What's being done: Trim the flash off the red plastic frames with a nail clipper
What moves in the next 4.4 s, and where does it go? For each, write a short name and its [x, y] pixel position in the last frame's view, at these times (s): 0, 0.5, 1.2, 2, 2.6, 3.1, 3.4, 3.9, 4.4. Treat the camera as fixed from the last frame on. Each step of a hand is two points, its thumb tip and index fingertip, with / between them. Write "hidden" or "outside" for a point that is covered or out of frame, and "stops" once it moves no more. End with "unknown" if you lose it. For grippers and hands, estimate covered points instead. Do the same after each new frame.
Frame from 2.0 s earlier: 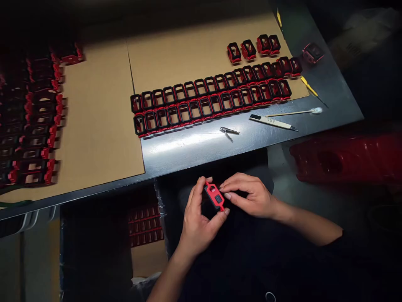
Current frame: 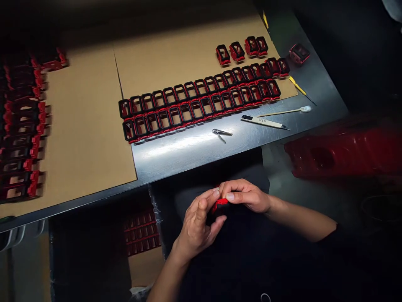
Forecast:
red and black plastic frame: [220, 206] [221, 212] [217, 203] [211, 197] [212, 209] [219, 209] [219, 210] [218, 210] [212, 212]
metal nail clipper: [221, 133] [221, 133] [221, 133] [221, 133] [223, 137] [234, 211] [234, 213] [232, 213] [225, 215]
left hand: [220, 215]/[202, 203] [236, 231]/[207, 195] [229, 217]/[210, 182] [217, 214]/[205, 184] [220, 220]/[202, 195] [227, 224]/[210, 192] [226, 225]/[210, 193] [227, 227]/[211, 193] [221, 222]/[204, 193]
right hand: [228, 197]/[226, 204] [221, 193]/[212, 196] [215, 196]/[219, 195] [217, 207]/[214, 206] [225, 143]/[226, 135] [235, 223]/[233, 219] [233, 225]/[231, 221] [233, 226]/[230, 223] [230, 216]/[227, 216]

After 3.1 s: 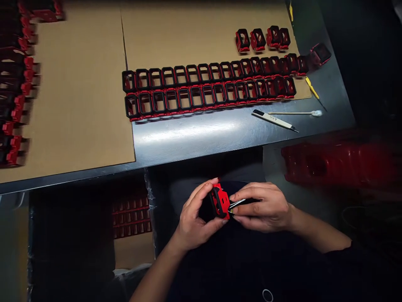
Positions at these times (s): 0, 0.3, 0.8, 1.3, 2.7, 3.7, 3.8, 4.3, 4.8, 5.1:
red and black plastic frame: [220, 201] [219, 202] [219, 202] [212, 203] [204, 212] [203, 210] [203, 210] [205, 209] [207, 205] [207, 203]
metal nail clipper: [237, 205] [237, 207] [235, 207] [228, 207] [227, 123] stops
left hand: [226, 217]/[213, 183] [225, 218]/[213, 184] [226, 219]/[214, 184] [219, 214]/[206, 184] [217, 218]/[197, 196] [218, 226]/[197, 192] [218, 226]/[198, 193] [220, 225]/[200, 192] [222, 225]/[202, 189] [221, 221]/[200, 186]
right hand: [235, 217]/[234, 213] [233, 219]/[232, 214] [233, 220]/[231, 217] [232, 209]/[228, 209] [223, 175]/[218, 177] [212, 209]/[204, 208] [210, 211]/[204, 209] [209, 215]/[208, 208] [210, 209]/[211, 206] [211, 205]/[209, 203]

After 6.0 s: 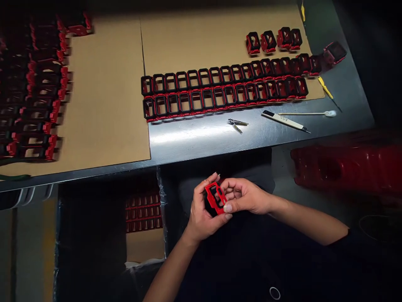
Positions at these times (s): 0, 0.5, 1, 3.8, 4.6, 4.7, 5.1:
red and black plastic frame: [315, 65] [315, 65] [315, 65] [294, 139] [227, 188] [227, 189] [224, 190]
red and black plastic frame: [304, 64] [304, 64] [304, 64] [288, 125] [212, 204] [213, 206] [213, 211]
left hand: [231, 216]/[210, 180] [229, 214]/[211, 178] [211, 200]/[209, 206] [214, 181]/[214, 165] [227, 199]/[223, 202] [226, 202]/[224, 202] [222, 202]/[223, 200]
right hand: [224, 212]/[220, 198] [222, 212]/[216, 187] [210, 192]/[212, 191] [281, 143]/[274, 140] [222, 175]/[210, 173] [222, 175]/[210, 171] [234, 193]/[220, 186]

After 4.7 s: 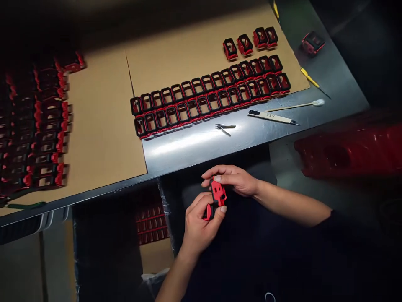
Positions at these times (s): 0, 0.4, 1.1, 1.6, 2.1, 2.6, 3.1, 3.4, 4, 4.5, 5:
red and black plastic frame: [219, 194] [218, 191] [219, 185] [217, 191] [216, 193] [217, 193] [217, 192] [217, 193] [216, 196] [214, 197] [217, 194]
left hand: [222, 206]/[220, 207] [220, 206]/[220, 205] [208, 198]/[210, 187] [229, 207]/[215, 182] [225, 205]/[209, 183] [223, 202]/[211, 182] [222, 201]/[212, 181] [223, 201]/[213, 182] [224, 206]/[200, 181] [224, 211]/[199, 184] [223, 207]/[212, 182]
right hand: [214, 181]/[203, 177] [228, 196]/[215, 191] [225, 197]/[220, 196] [224, 200]/[219, 202] [229, 187]/[223, 187] [225, 196]/[219, 193] [221, 207]/[221, 196] [224, 172]/[222, 190] [227, 194]/[219, 189] [226, 205]/[223, 195] [221, 200]/[216, 194]

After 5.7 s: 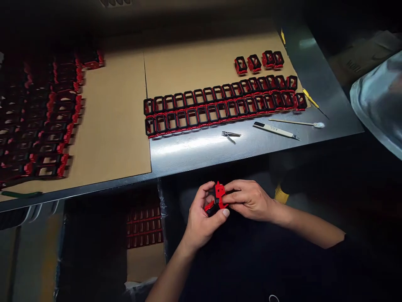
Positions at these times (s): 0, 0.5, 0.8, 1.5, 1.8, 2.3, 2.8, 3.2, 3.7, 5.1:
metal nail clipper: [231, 135] [232, 136] [239, 158] [232, 215] [234, 212] [236, 216] [234, 220] [230, 141] [236, 132] [236, 132]
red and black plastic frame: [220, 195] [212, 202] [208, 204] [220, 213] [221, 212] [221, 211] [219, 213] [202, 215] [209, 212] [215, 209]
red and black plastic frame: [210, 206] [200, 214] [197, 216] [206, 222] [207, 221] [208, 222] [208, 222] [193, 226] [199, 221] [205, 215]
left hand: [228, 209]/[215, 185] [218, 222]/[205, 187] [217, 221]/[201, 189] [225, 223]/[210, 195] [226, 221]/[212, 194] [225, 222]/[213, 197] [225, 221]/[210, 193] [217, 232]/[192, 201] [223, 228]/[200, 201] [227, 224]/[209, 193]
right hand: [228, 202]/[219, 206] [229, 143]/[233, 133] [241, 161]/[236, 153] [234, 229]/[236, 226] [236, 228]/[238, 224] [240, 228]/[235, 226] [237, 231]/[233, 230] [232, 146]/[235, 146] [226, 182]/[227, 179] [221, 224]/[221, 208]

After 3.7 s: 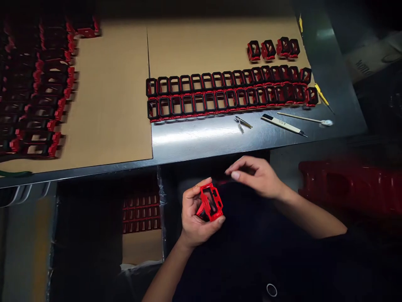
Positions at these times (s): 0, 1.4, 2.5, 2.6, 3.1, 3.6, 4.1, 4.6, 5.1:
red and black plastic frame: [212, 201] [217, 199] [218, 196] [217, 196] [219, 195] [217, 190] [206, 202] [145, 248] hidden
red and black plastic frame: [202, 210] [207, 204] [206, 203] [206, 203] [207, 202] [197, 205] [192, 211] [163, 229] [139, 244]
left hand: [225, 218]/[203, 190] [229, 214]/[212, 183] [229, 209]/[208, 178] [229, 209]/[208, 178] [230, 206]/[212, 179] [213, 207]/[206, 187] [207, 214]/[204, 197] [146, 235]/[143, 235] [128, 224]/[139, 220]
right hand: [230, 172]/[230, 170] [224, 214]/[223, 198] [227, 208]/[218, 196] [228, 207]/[217, 196] [229, 200]/[215, 195] [224, 192]/[216, 185] [198, 203]/[202, 189] [203, 188]/[209, 182] [198, 210]/[202, 200]

